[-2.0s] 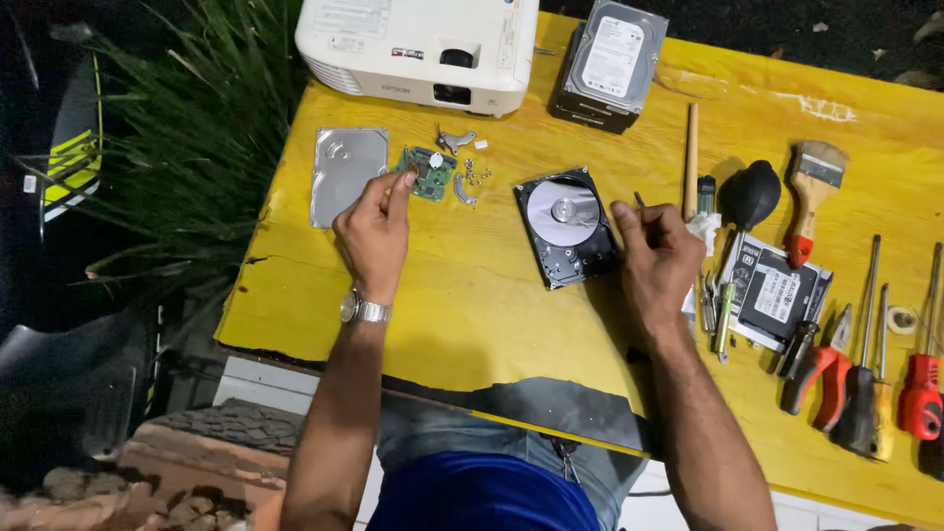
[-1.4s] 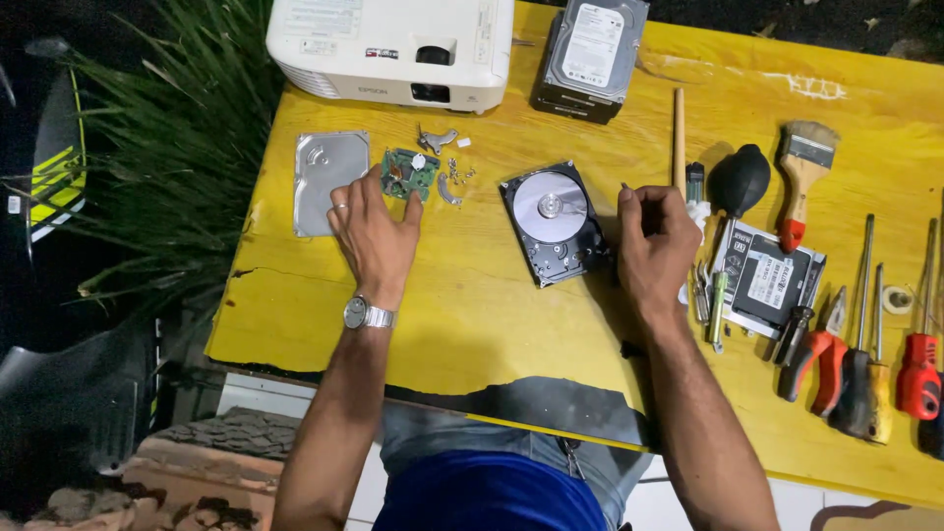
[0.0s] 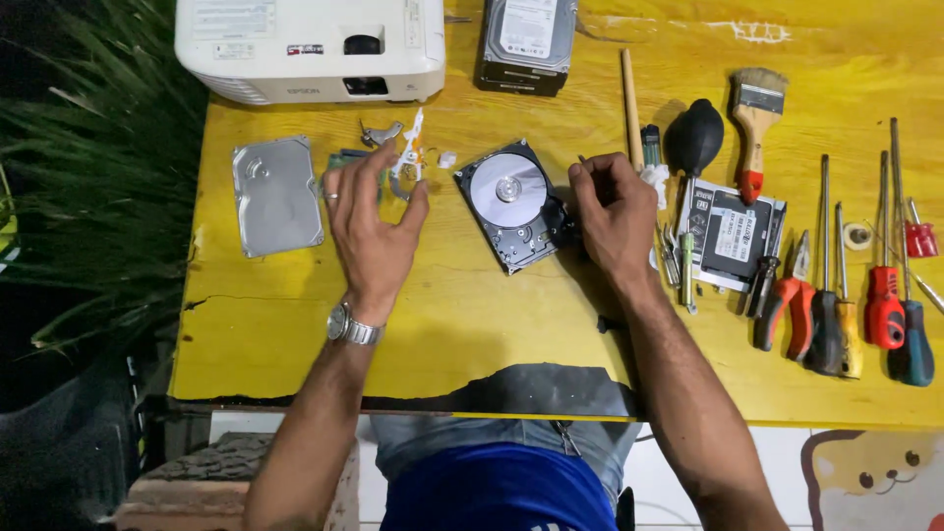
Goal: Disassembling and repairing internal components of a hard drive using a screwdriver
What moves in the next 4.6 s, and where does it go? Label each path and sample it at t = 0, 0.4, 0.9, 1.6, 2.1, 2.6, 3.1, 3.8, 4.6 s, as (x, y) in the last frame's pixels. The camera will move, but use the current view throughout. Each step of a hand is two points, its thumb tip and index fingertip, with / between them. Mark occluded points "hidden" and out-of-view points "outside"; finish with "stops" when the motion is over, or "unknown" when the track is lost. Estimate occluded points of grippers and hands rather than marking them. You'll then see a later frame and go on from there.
hard drive actuator arm: (410, 153) (422, 143) (425, 172) stops
curved metal magnet plate: (397, 184) (397, 184) (397, 184) (397, 184) (397, 184) (397, 184) (409, 199) (460, 209) (528, 223)
left hand: (420, 182)/(393, 142) (433, 169)/(409, 130) (440, 195)/(416, 161) (444, 206)/(421, 168) (422, 188)/(407, 159) (391, 194)/(382, 174) (405, 203)/(408, 201) (402, 208)/(404, 208) (519, 227)/(529, 219)
right hand: (577, 166)/(579, 174) (573, 167)/(577, 175) (568, 171)/(571, 180) (560, 176)/(567, 185) (558, 176)/(565, 185) (562, 173)/(566, 185) (558, 176)/(563, 186) (554, 180)/(561, 185) (536, 227)/(534, 217)

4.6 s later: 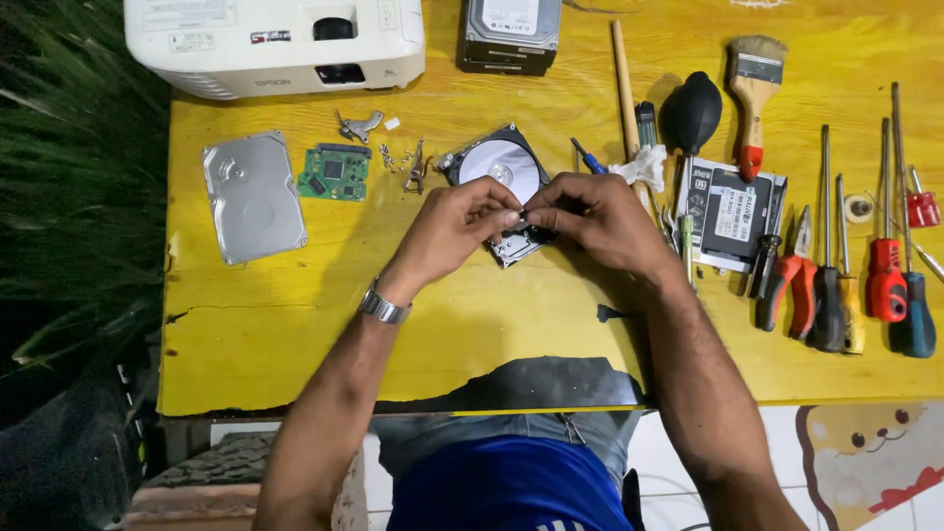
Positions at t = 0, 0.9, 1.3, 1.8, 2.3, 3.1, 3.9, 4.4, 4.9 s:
curved metal magnet plate: (521, 217) (508, 204) (510, 199) (510, 201) (500, 213) (519, 228) (499, 210) (509, 215) (511, 229)
crumpled white tissue: (643, 167) (643, 167) (643, 167) (579, 176) (501, 202) (577, 242) (631, 151) stops
left hand: (511, 220)/(521, 211) (489, 204)/(495, 188) (487, 198)/(495, 189) (493, 207)/(498, 189) (496, 212)/(487, 204) (500, 214)/(497, 205) (474, 195)/(490, 176) (490, 207)/(497, 192) (468, 191)/(479, 182)
right hand: (529, 219)/(526, 209) (582, 161)/(587, 148) (633, 188)/(664, 144) (583, 176)/(596, 177) (507, 214)/(506, 194) (567, 243)/(563, 244) (561, 189)/(573, 184) (519, 228)/(518, 218) (525, 241)/(528, 230)

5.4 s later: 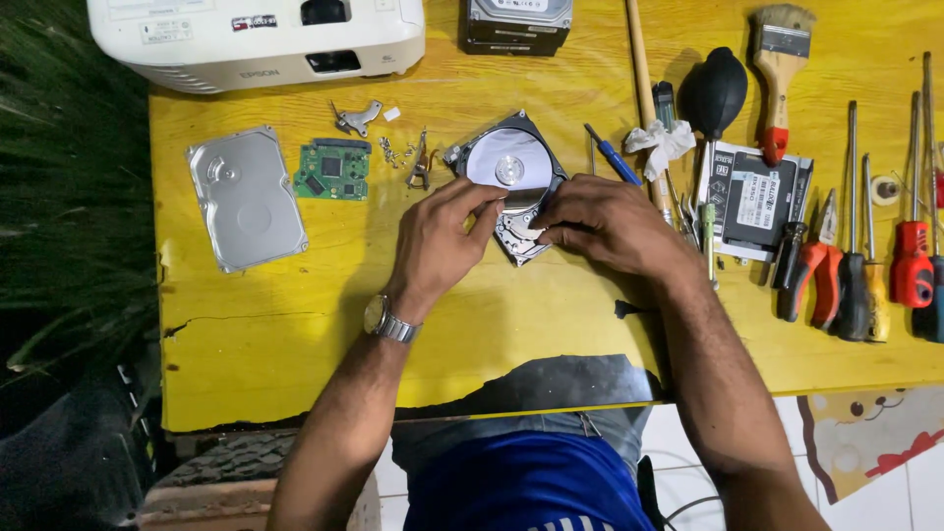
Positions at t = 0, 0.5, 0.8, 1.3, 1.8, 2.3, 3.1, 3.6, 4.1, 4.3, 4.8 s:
small screwdriver with translucent dark blue handle: (593, 162) (593, 162) (593, 162) (593, 162) (593, 162) (593, 162) (593, 162) (599, 186) (617, 158) stops
left hand: (494, 205)/(504, 197) (505, 222)/(509, 200) (506, 224)/(507, 203) (512, 222)/(506, 193) (497, 201)/(505, 184) (509, 238)/(512, 246) (459, 193)/(478, 188) (380, 158)/(383, 146) (376, 157)/(393, 144) (390, 153)/(396, 147) (403, 142)/(405, 143)
right hand: (539, 241)/(541, 229) (540, 242)/(542, 227) (540, 239)/(542, 226) (561, 230)/(562, 213) (559, 233)/(556, 220) (570, 205)/(571, 196) (594, 193)/(610, 190) (606, 185)/(625, 186) (627, 163)/(632, 160) (639, 159)/(632, 130) (610, 151)/(610, 129)

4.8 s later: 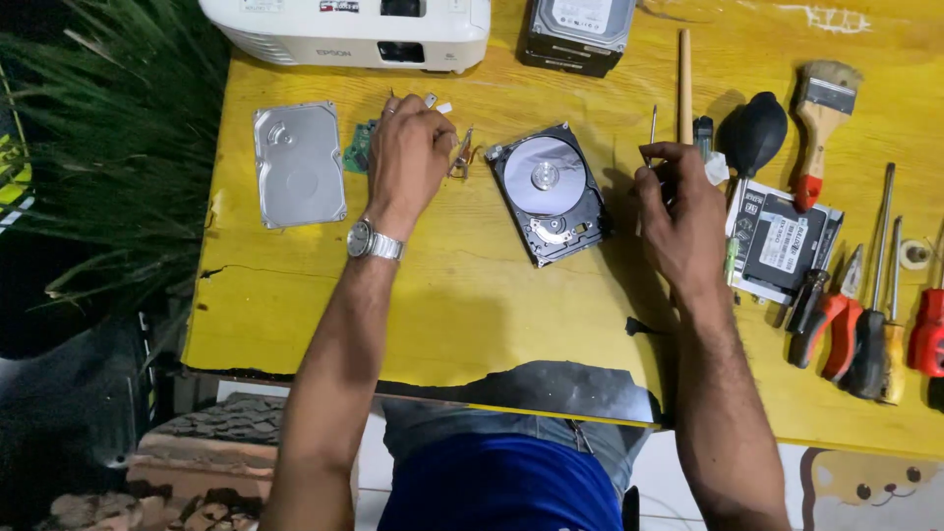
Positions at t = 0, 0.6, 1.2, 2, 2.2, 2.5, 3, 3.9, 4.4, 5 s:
small screwdriver with translucent dark blue handle: (649, 165) (649, 170) (641, 165) (752, 168) (757, 170) (769, 174) (801, 169) (713, 188) (712, 184) (782, 174)
left hand: (449, 136)/(450, 137) (429, 124)/(438, 123) (451, 143)/(446, 149) (559, 236)/(561, 236) (561, 238)/(559, 238) (562, 237)/(557, 238) (556, 232)/(555, 233) (554, 235)/(555, 233) (547, 231)/(552, 232) (539, 231)/(543, 235)
right hand: (644, 169)/(648, 148) (639, 170)/(638, 161) (662, 183)/(651, 139) (651, 165)/(644, 158) (645, 167)/(641, 158) (642, 169)/(640, 158) (643, 166)/(636, 163) (592, 213)/(597, 189) (596, 204)/(601, 189) (630, 187)/(638, 172)

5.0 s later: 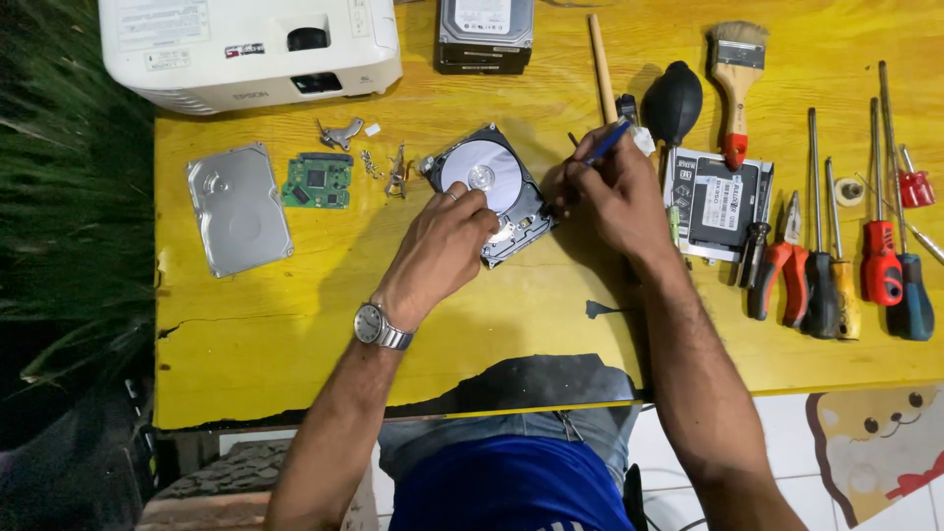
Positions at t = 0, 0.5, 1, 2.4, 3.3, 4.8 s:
small screwdriver with translucent dark blue handle: (593, 153) (587, 157) (581, 160) (631, 139) (557, 170) (552, 167)
left hand: (486, 231)/(491, 235) (499, 243)/(493, 233) (502, 243)/(494, 230) (526, 217)/(515, 227) (521, 195)/(518, 177) (519, 218)/(531, 197)
right hand: (558, 175)/(562, 160) (556, 175)/(562, 161) (559, 175)/(563, 161) (597, 140)/(608, 136) (566, 166)/(584, 160) (562, 193)/(556, 212)

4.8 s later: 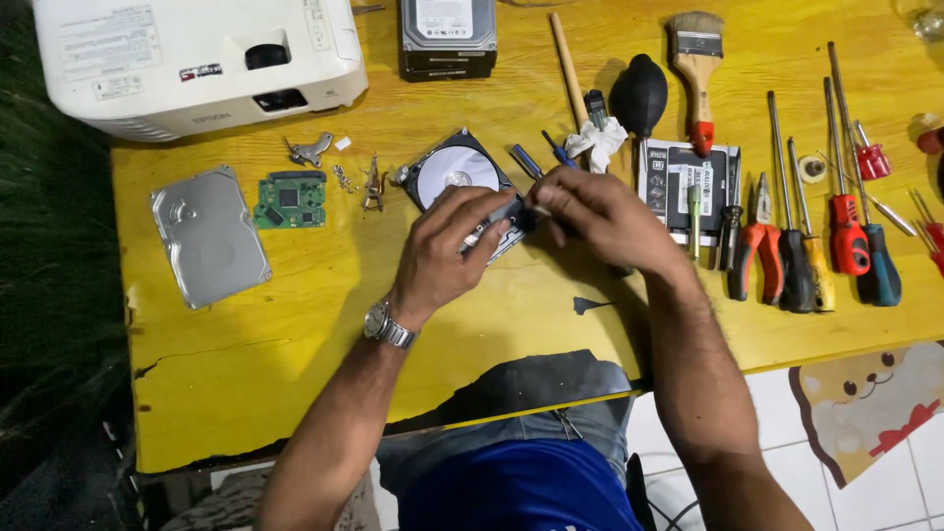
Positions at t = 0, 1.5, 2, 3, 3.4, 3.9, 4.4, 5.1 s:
small screwdriver with translucent dark blue handle: (529, 167) (529, 167) (529, 167) (529, 167) (529, 167) (529, 167) (529, 167) (562, 196)
small metal tweezers: (540, 211) (521, 220) (519, 221) (517, 204) (551, 158) (543, 157) stops
left hand: (501, 221)/(510, 199) (478, 203)/(490, 202) (479, 206)/(490, 205) (488, 209)/(502, 199) (467, 197)/(480, 185) (451, 184)/(459, 169) (453, 184)/(466, 179) (451, 184)/(478, 184)
right hand: (541, 193)/(536, 213) (540, 230)/(534, 219) (538, 228)/(530, 218) (525, 212)/(523, 202) (570, 173)/(565, 150) (549, 193)/(564, 171) (550, 201)/(570, 190) (523, 200)/(524, 187)

